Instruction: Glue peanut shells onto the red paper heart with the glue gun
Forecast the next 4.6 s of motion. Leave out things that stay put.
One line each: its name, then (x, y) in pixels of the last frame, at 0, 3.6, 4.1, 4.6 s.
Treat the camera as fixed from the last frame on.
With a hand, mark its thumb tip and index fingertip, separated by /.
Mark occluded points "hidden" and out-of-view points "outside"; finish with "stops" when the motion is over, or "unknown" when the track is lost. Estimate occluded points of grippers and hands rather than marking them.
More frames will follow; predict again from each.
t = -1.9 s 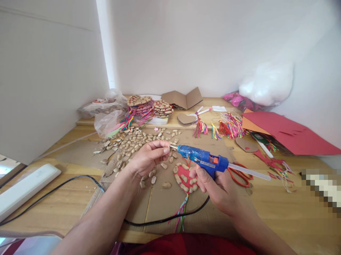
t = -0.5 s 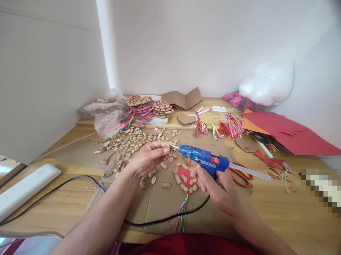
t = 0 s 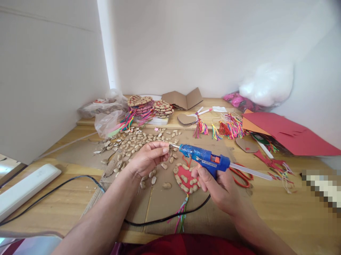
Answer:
left hand: (169, 150)/(168, 148) (171, 152)/(169, 154) (172, 152)/(171, 151) (176, 154)/(173, 153)

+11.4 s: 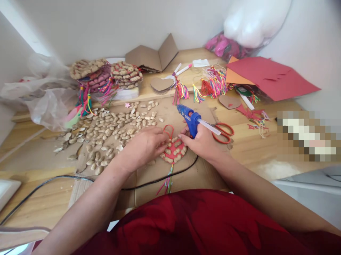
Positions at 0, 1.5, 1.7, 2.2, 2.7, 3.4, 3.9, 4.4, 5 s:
blue hot glue gun: (190, 119) (187, 120) (187, 120) (186, 120) (185, 120) (182, 124) (188, 120) (187, 120) (185, 122)
left hand: (168, 144)/(168, 144) (163, 142)/(166, 143) (163, 140)/(166, 142) (166, 144)/(167, 145) (166, 144)/(168, 146) (165, 144)/(167, 145) (155, 135)/(165, 134) (161, 157)/(172, 147) (158, 155)/(169, 147)

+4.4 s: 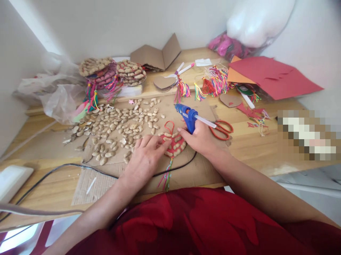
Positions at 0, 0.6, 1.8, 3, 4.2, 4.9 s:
left hand: (161, 150)/(172, 142) (158, 149)/(169, 142) (153, 146)/(167, 139) (160, 149)/(170, 143) (165, 144)/(165, 146) (169, 144)/(167, 143)

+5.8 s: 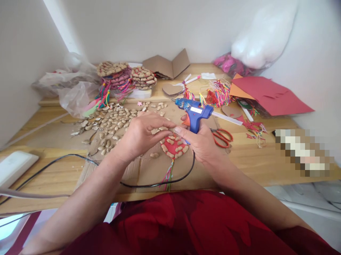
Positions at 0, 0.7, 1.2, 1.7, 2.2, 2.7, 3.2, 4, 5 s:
blue hot glue gun: (194, 113) (194, 118) (189, 130) stops
peanut shell half: (165, 128) (150, 114) (154, 119) stops
left hand: (172, 131)/(175, 127) (152, 116)/(152, 118) (154, 119)/(155, 123) (154, 120)/(156, 124) (154, 120)/(155, 122) (154, 121)/(156, 123) (155, 121)/(155, 124) stops
right hand: (175, 128)/(182, 121) (189, 126)/(184, 128) (183, 139)/(181, 144) (182, 140)/(179, 136) (182, 142)/(178, 141) (182, 141)/(179, 142) (182, 140)/(180, 142) (181, 139)/(182, 147) (182, 138)/(184, 148)

